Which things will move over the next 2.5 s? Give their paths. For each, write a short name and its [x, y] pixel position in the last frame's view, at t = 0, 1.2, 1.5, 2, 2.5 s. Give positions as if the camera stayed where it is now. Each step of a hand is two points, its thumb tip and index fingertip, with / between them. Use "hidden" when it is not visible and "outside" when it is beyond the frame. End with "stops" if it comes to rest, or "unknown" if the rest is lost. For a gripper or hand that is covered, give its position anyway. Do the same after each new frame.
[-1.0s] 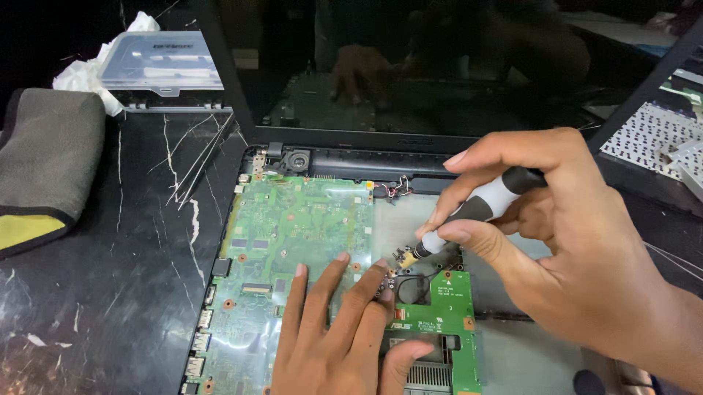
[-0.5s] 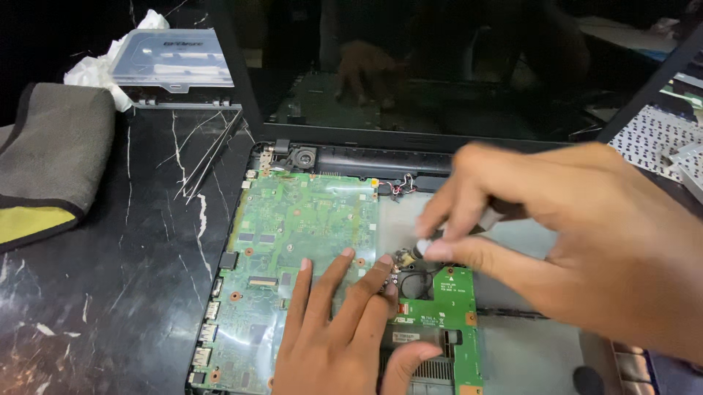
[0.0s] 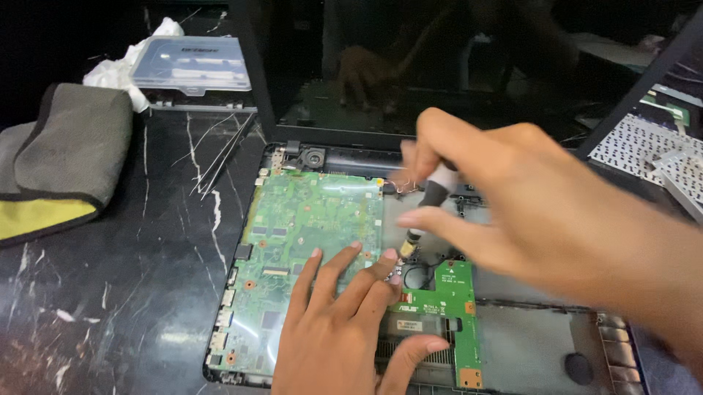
black and white screwdriver: [433, 197] [427, 214] [432, 218] [433, 219] [426, 228]
left hand: [443, 336]/[401, 298] [450, 342]/[402, 299] [451, 346]/[403, 299] stops
right hand: [402, 226]/[427, 182] [419, 233]/[409, 232] [423, 246]/[413, 212] [390, 245]/[444, 208] [414, 248]/[406, 235]

